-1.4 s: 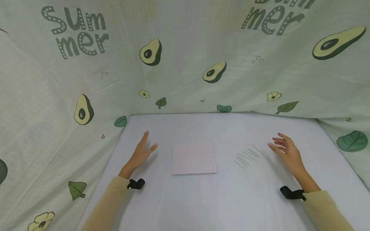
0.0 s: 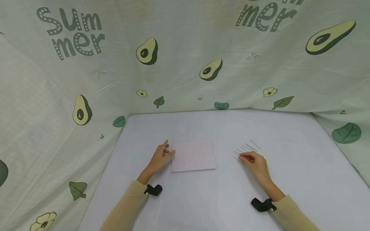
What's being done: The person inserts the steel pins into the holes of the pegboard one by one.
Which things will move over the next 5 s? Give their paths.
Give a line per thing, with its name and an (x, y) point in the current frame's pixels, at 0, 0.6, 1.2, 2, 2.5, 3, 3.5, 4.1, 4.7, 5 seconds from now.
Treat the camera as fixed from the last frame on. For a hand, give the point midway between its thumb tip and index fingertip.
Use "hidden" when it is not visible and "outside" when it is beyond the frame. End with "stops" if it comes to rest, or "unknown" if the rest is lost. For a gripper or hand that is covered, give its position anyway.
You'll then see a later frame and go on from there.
thin steel pin: hidden hidden hidden hidden (219, 149) (193, 148) (181, 148) stops
right hand: (243, 158) (241, 161) (241, 162) (240, 161) (222, 152) (194, 147) (181, 147) (178, 148) (179, 151) (184, 149)

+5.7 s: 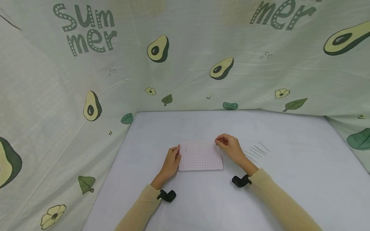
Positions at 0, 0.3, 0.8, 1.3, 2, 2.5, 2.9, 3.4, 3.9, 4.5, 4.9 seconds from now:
thin steel pin: hidden hidden hidden hidden hidden hidden hidden hidden (244, 152) (238, 147) (225, 149)
right hand: (217, 142) (231, 145) (246, 151) (251, 155) (251, 159) (251, 160) (251, 160) (251, 160) (248, 154) (241, 149) (228, 147)

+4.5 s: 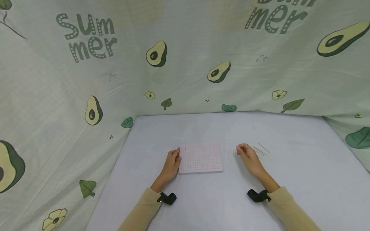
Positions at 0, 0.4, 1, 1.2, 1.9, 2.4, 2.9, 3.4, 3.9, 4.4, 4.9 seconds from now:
thin steel pin: (236, 148) (224, 150) (202, 151) (197, 151) (189, 151) stops
right hand: (240, 150) (227, 148) (204, 149) (200, 149) (191, 149) (189, 150) (188, 152) (193, 148) (205, 142) (218, 141) (233, 142)

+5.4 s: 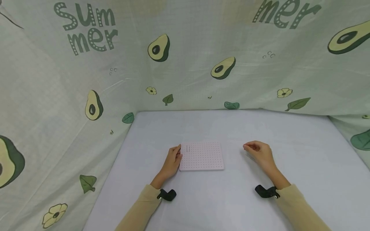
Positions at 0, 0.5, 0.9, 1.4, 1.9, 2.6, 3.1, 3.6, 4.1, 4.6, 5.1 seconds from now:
thin steel pin: hidden hidden hidden hidden hidden (250, 154) (245, 150) (231, 146) (212, 144) (197, 148) (193, 148)
right hand: (247, 147) (254, 154) (254, 158) (254, 159) (254, 160) (255, 155) (250, 147) (236, 143) (215, 142) (200, 146) (194, 149)

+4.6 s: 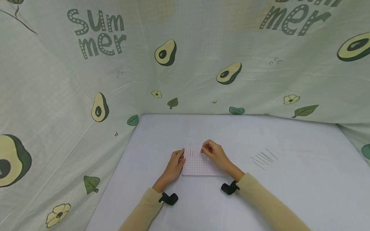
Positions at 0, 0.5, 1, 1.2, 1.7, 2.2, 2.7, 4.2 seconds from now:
right hand: (204, 150) (198, 153) (196, 155) (197, 155) (215, 154) (236, 154) (249, 156) (262, 166)

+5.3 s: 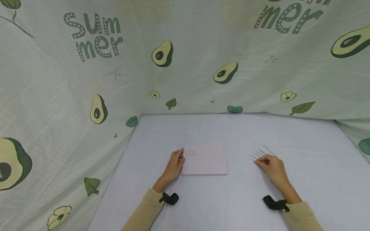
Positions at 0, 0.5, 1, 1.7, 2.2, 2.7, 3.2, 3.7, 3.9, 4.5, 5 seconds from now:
thin steel pin: hidden (255, 162) (255, 160) (249, 153) (236, 150) (214, 150) (202, 153) (199, 153) stops
right hand: (260, 164) (260, 164) (260, 161) (252, 154) (239, 150) (218, 149) (205, 151) (201, 153) stops

